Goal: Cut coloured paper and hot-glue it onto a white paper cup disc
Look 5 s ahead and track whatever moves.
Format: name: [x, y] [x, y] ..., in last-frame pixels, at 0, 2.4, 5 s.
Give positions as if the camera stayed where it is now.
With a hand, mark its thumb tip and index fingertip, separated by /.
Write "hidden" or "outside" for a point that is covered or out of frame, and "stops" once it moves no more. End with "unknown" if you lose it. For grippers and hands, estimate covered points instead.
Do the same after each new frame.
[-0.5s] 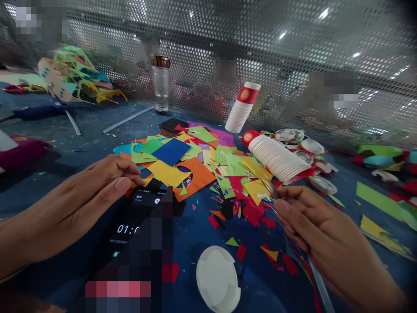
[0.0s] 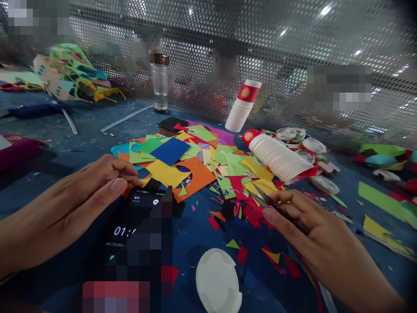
dark-handled scissors: [277, 207] [272, 216] [273, 218]
left hand: [127, 179]/[140, 178] [159, 146]/[156, 149] unknown
right hand: [264, 209]/[265, 204] [261, 221]/[261, 208] [261, 224]/[260, 206]

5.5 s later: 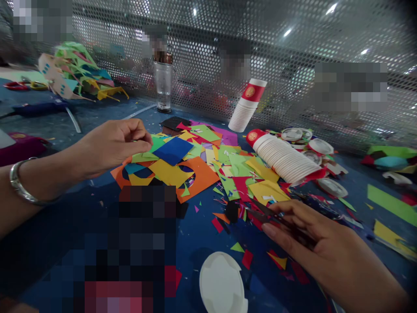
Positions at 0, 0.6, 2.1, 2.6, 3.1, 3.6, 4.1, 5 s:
dark-handled scissors: [279, 220] [279, 220] [278, 221] [277, 221] [279, 220] [284, 216] [274, 207] [270, 216]
right hand: [266, 225]/[267, 210] [266, 227]/[266, 211] [265, 226]/[264, 213] [264, 227]/[265, 214] [265, 223]/[266, 208] [269, 223]/[267, 205] [263, 212]/[258, 203] [260, 220]/[255, 205]

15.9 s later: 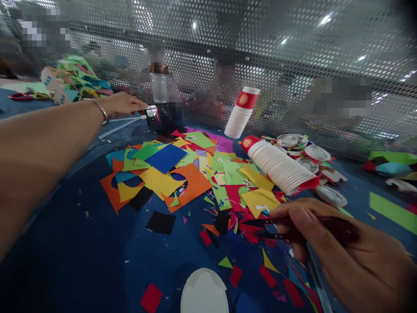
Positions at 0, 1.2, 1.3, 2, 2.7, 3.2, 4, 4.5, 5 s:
dark-handled scissors: hidden [298, 226] [288, 229] [273, 225] [287, 227] [275, 243] [275, 242] [270, 240] [263, 234]
small dark blue paper piece: hidden hidden hidden hidden [244, 222] [260, 214] [265, 203] [261, 208] [241, 185]
left hand: [151, 106]/[146, 109] [289, 224]/[267, 227] [280, 222]/[261, 225] [234, 250]/[235, 239] [235, 222]/[238, 208] [240, 197]/[232, 194] [262, 198]/[253, 196] [273, 188]/[260, 206] [251, 185]/[245, 194]

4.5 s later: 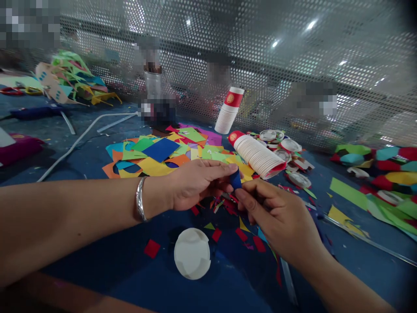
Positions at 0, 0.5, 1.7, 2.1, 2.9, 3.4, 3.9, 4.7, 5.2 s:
dark-handled scissors: [241, 203] [237, 200] [248, 208] [245, 207] [247, 207] [245, 205] [247, 201] [250, 198] [253, 200]
small dark blue paper piece: [235, 180] [222, 166] [248, 176] [242, 179] [246, 179] [244, 179] [239, 171] [226, 160] [203, 163]
left hand: [243, 165]/[234, 178] [230, 166]/[225, 172] [242, 198]/[236, 188] [237, 191]/[235, 185] [244, 192]/[236, 187] [243, 183]/[234, 184] [241, 181]/[237, 171] [230, 162]/[222, 166] [209, 166]/[200, 170]
right hand: [237, 191]/[240, 204] [238, 189]/[243, 206] [242, 185]/[249, 199] [238, 186]/[242, 197] [242, 184]/[246, 194] [244, 184]/[245, 195] [254, 177]/[255, 190] [248, 186]/[246, 191] [250, 193]/[249, 196]

